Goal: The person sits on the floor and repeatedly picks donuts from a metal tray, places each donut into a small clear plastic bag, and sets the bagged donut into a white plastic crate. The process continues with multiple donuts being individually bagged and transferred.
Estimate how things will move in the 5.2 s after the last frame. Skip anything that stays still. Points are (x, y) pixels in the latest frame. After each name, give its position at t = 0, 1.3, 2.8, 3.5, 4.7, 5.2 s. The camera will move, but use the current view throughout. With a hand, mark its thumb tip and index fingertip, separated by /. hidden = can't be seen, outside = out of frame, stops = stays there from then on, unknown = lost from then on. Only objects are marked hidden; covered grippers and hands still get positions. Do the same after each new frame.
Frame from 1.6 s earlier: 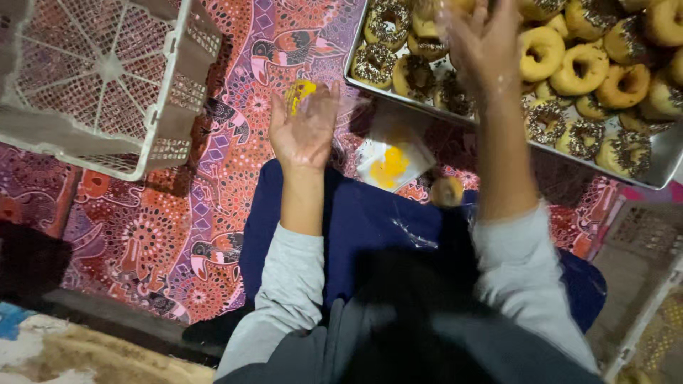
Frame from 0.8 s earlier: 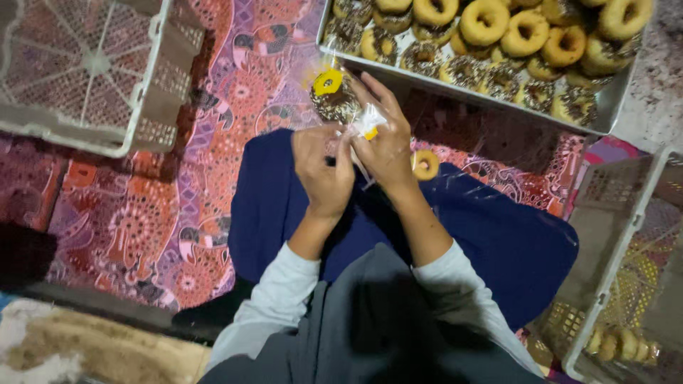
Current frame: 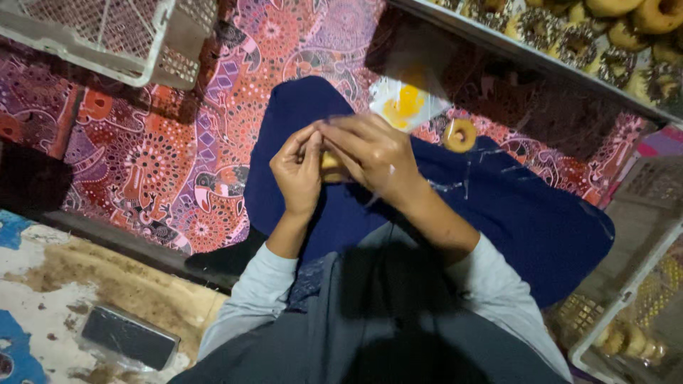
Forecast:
chocolate sprinkle donut: (334, 166) (337, 137) hidden (461, 127) stops
chocolate sprinkle donut: outside outside outside outside (306, 41) (339, 80)
clear bag with yellow logo: (334, 162) (338, 140) hidden (461, 127) stops
clear bag with yellow logo: hidden hidden (409, 39) (326, 4) outside (348, 40)
left hand: (317, 138)/(320, 128) (318, 146)/(317, 155) (424, 95)/(433, 91) outside (368, 56)/(353, 35) (389, 114)/(387, 96)
right hand: (332, 150)/(329, 135) (358, 140)/(367, 143) (429, 83)/(433, 44) outside (365, 63)/(384, 18) (378, 76)/(398, 36)

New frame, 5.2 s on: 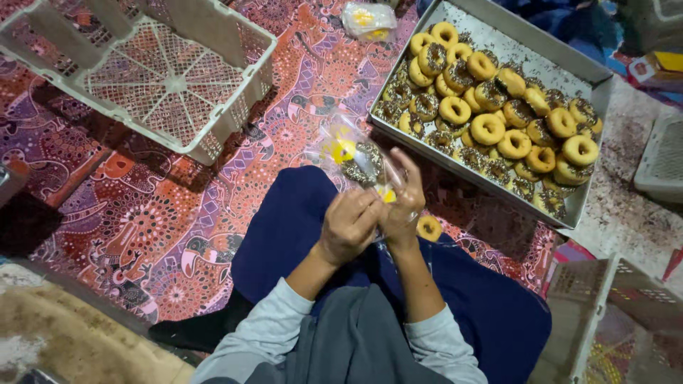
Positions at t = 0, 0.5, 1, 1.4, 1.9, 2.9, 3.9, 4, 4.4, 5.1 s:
donut in clear bag: hidden hidden hidden hidden hidden hidden (430, 253) (519, 304) hidden hidden
chocolate sprinkle donut: (428, 228) (428, 228) (428, 228) (428, 228) (428, 228) (428, 228) (452, 243) (535, 290) hidden hidden
chocolate sprinkle donut: (363, 163) (335, 204) (307, 238) (309, 233) (308, 243) (326, 226) (467, 234) (546, 279) hidden hidden
clear bag with yellow logo: (428, 228) (428, 228) (428, 228) (428, 228) (428, 228) (428, 228) (452, 243) (535, 290) hidden hidden
clear bag with yellow logo: (351, 156) (334, 203) (307, 234) (310, 226) (302, 242) (320, 230) (454, 236) (538, 282) hidden hidden
left hand: (376, 208)/(375, 194) (329, 210)/(331, 202) (295, 211)/(302, 209) (294, 212)/(299, 208) (266, 230)/(292, 227) (310, 231)/(307, 243) (428, 230)/(428, 230) (437, 241)/(430, 234) (407, 219)/(399, 207) (401, 189)/(400, 185)
right hand: (370, 180)/(384, 157) (349, 210)/(350, 199) (313, 222)/(310, 209) (347, 202)/(347, 187) (320, 236)/(314, 231) (343, 241)/(344, 239) (467, 252)/(463, 241) (524, 296)/(517, 286) outside outside

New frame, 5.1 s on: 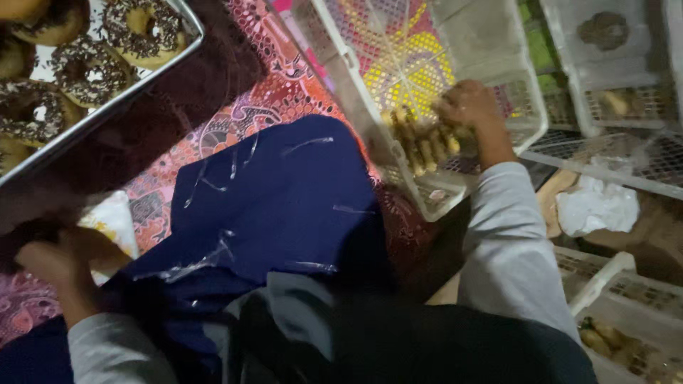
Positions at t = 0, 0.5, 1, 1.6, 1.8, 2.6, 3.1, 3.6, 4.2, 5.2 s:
clear bag with yellow logo: hidden hidden (19, 343) (68, 281) (105, 239) (18, 326) outside outside outside outside
left hand: (68, 221)/(62, 220) (67, 258)/(58, 254) (49, 338)/outside (35, 304)/(20, 304) (91, 244)/(72, 241) outside outside outside outside outside
right hand: (445, 104)/(451, 99) (390, 80)/(383, 69) (60, 307)/(54, 299) (119, 244)/(120, 227) (143, 234)/(150, 218) outside outside outside outside outside

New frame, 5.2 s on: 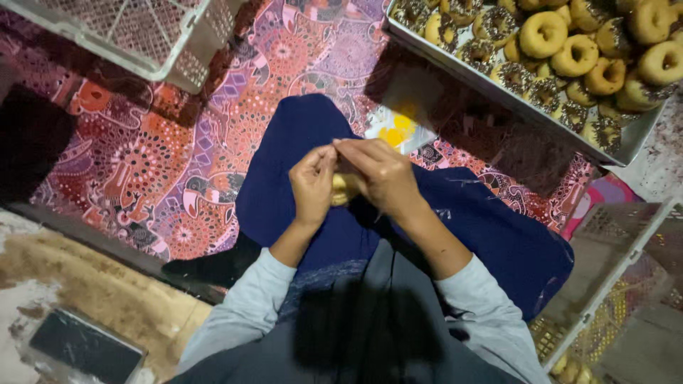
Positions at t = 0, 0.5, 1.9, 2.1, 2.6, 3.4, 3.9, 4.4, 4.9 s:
chocolate sprinkle donut: (341, 189) (334, 170) (467, 149) stops
chocolate sprinkle donut: (441, 29) (441, 29) (441, 29) (441, 29) (441, 29) (441, 29) (441, 29) (454, 68) (416, 118)
clear bag with yellow logo: (341, 182) (336, 160) (467, 149) stops
clear bag with yellow logo: hidden hidden hidden (414, 121) (431, 115) (423, 90) (339, 77) (339, 69) (404, 98)
left hand: (332, 153)/(340, 150) (324, 157)/(329, 148) (404, 111)/(402, 110) (391, 119)/(390, 119) (420, 115)/(428, 105) (412, 116)/(386, 71) (309, 55)/(331, 60) (311, 57)/(333, 56) (363, 81)/(390, 53)
right hand: (346, 168)/(341, 147) (372, 177)/(376, 147) (473, 142)/(481, 145) (475, 130)/(475, 133) (452, 111)/(469, 101) (416, 138)/(424, 110) (451, 64)/outside (453, 102)/(473, 52) (420, 139)/(446, 103)

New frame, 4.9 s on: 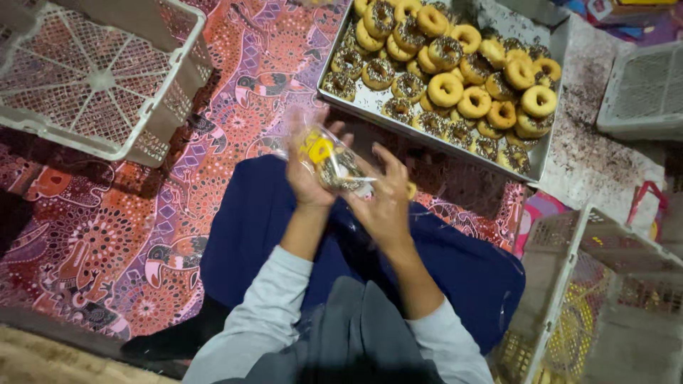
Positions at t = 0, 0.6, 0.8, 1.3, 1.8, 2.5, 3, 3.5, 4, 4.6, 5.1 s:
chocolate sprinkle donut: (339, 171) (302, 204) (288, 233) (289, 230) (279, 243) (285, 227) (420, 182) (413, 183) (406, 185) stops
chocolate sprinkle donut: (398, 110) (398, 110) (398, 110) (398, 110) (398, 110) (398, 110) (398, 110) (398, 110) (398, 110) (396, 105) (353, 142)
clear bag with yellow logo: (323, 156) (298, 201) (286, 226) (289, 228) (276, 231) (283, 228) (420, 181) (413, 183) (406, 185) stops
clear bag with yellow logo: hidden hidden hidden hidden hidden hidden hidden (373, 171) (363, 159) (298, 139) (282, 133)
left hand: (289, 147)/(310, 121) (308, 209)/(311, 198) (266, 209)/(277, 205) (279, 213)/(282, 208) (245, 218)/(228, 209) (262, 230)/(265, 239) (367, 157)/(360, 145) (367, 163)/(368, 154) (351, 158)/(352, 143) (285, 127)/(284, 127) (258, 128)/(277, 121)
right hand: (345, 188)/(358, 155) (320, 205)/(319, 190) (288, 212)/(297, 206) (289, 198)/(279, 176) (291, 237)/(285, 219) (304, 227)/(307, 226) (425, 177)/(432, 175) (399, 151)/(410, 154) (373, 169)/(371, 153) (372, 100)/(390, 85) (359, 148)/(368, 125)

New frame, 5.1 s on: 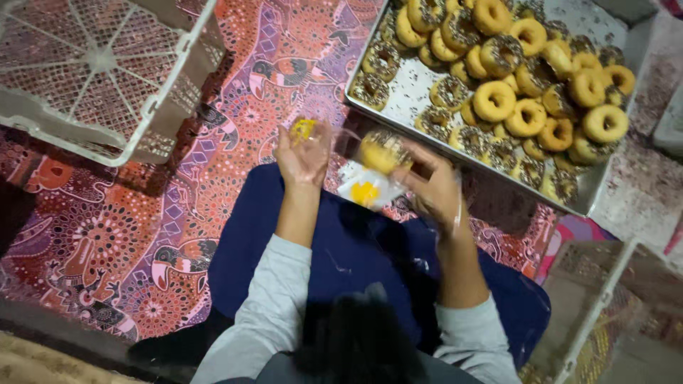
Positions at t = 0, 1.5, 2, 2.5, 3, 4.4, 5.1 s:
chocolate sprinkle donut: (383, 153) (317, 243) (307, 262) (311, 277) (300, 261) (288, 236) (364, 220)
clear bag with yellow logo: (305, 134) (317, 248) (304, 250) (315, 268) (302, 249) (295, 232) (374, 221)
left hand: (279, 127)/(301, 120) (304, 235)/(306, 225) (261, 229)/(254, 209) (301, 252)/(308, 253) (271, 235)/(276, 236) (262, 217)/(264, 222) (361, 226)/(358, 227)
right hand: (392, 166)/(403, 137) (326, 221)/(320, 197) (318, 240)/(309, 225) (323, 219)/(306, 223) (328, 238)/(324, 234) (315, 221)/(316, 218) (378, 220)/(383, 210)

